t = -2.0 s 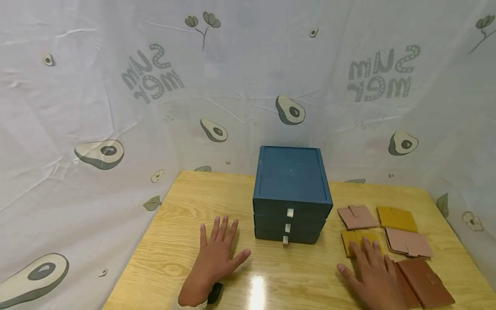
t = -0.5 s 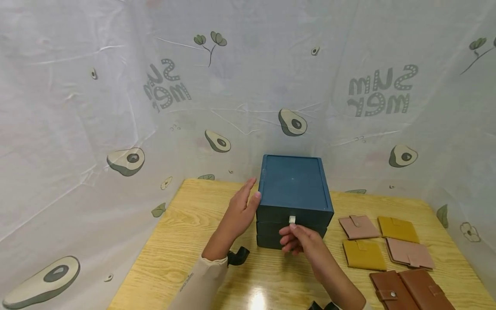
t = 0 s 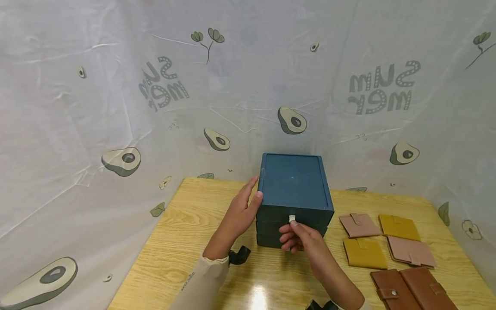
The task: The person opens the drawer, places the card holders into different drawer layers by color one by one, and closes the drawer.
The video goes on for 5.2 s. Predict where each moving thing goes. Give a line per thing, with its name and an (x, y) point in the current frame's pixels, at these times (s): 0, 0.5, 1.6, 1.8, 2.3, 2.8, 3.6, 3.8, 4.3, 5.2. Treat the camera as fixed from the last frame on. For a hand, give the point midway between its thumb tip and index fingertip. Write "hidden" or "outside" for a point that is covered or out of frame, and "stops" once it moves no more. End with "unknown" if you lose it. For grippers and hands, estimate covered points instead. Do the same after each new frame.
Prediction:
blue plastic drawer with white pull tab: (295, 216) (294, 218) (294, 223) (293, 225) (293, 229) (294, 236) (294, 245) (295, 244) (298, 237) (298, 237)
right hand: (280, 225) (281, 224) (281, 231) (281, 234) (281, 245) (282, 260) (283, 286) (283, 287) (297, 299) (378, 281)

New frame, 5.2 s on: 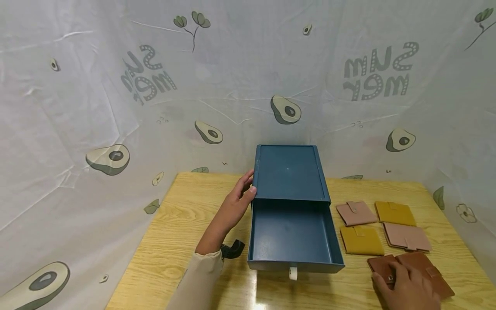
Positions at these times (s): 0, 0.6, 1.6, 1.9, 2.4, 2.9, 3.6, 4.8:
brown card holder with metal snap: (387, 273) (387, 273) (364, 231) (338, 222) (301, 227) (297, 231) (296, 243) (300, 237)
right hand: (375, 269) (373, 274) (351, 230) (324, 222) (288, 230) (284, 233) (296, 233) (392, 245)

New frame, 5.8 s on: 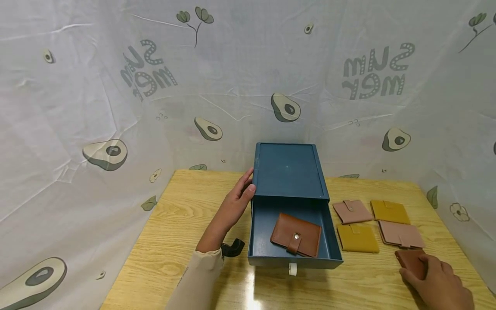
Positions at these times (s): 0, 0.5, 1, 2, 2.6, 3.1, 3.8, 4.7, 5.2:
brown card holder with strap: (415, 266) (411, 262) (406, 254) (365, 224) (341, 215) (309, 218) (295, 224) (293, 230) (293, 230)
right hand: (406, 268) (402, 265) (396, 256) (356, 226) (330, 216) (300, 219) (286, 225) (291, 219) (294, 222)

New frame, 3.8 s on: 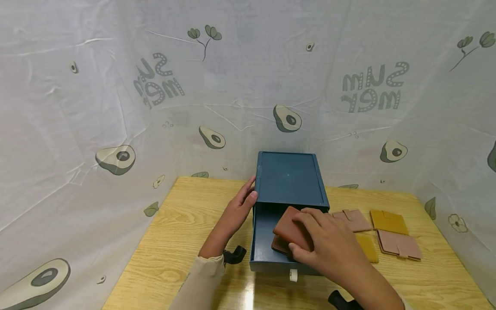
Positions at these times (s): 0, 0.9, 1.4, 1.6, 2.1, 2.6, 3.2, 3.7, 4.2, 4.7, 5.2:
blue plastic drawer with white pull tab: (267, 242) (267, 242) (267, 242) (267, 242) (267, 242) (267, 242) (267, 242) (267, 242) (296, 237) stops
right hand: (286, 230) (291, 225) (294, 227) (299, 229) (323, 228) (346, 241) (327, 275) (292, 292) (283, 278) stops

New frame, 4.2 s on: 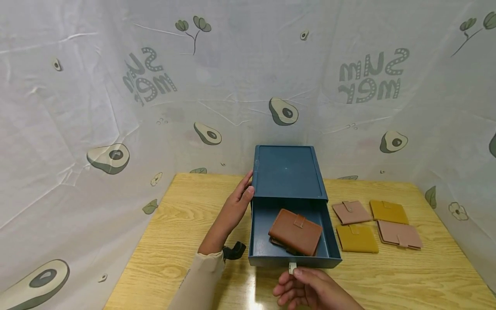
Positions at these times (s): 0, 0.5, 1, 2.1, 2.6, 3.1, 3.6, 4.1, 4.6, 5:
blue plastic drawer with white pull tab: (293, 233) (293, 234) (293, 233) (289, 215) (289, 207) stops
blue plastic drawer with white pull tab: hidden hidden hidden hidden (276, 229) (276, 229) (276, 229) (286, 222) (287, 227) (288, 234)
right hand: (281, 274) (282, 275) (281, 273) (275, 225) (274, 212) (280, 226) (275, 234) (275, 229) (276, 239) (277, 253)

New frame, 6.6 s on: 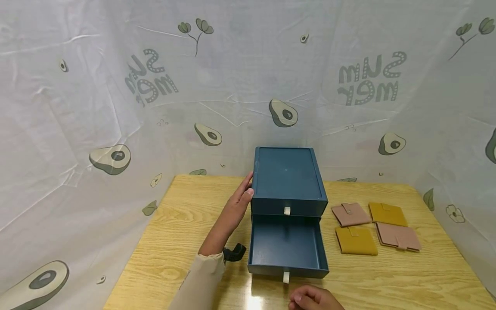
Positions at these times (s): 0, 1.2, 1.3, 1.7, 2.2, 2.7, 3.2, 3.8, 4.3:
yellow card holder: (357, 241) (357, 241) (357, 241) (349, 237) (347, 238) stops
right hand: (285, 297) (332, 250) (333, 248) (334, 243) stops

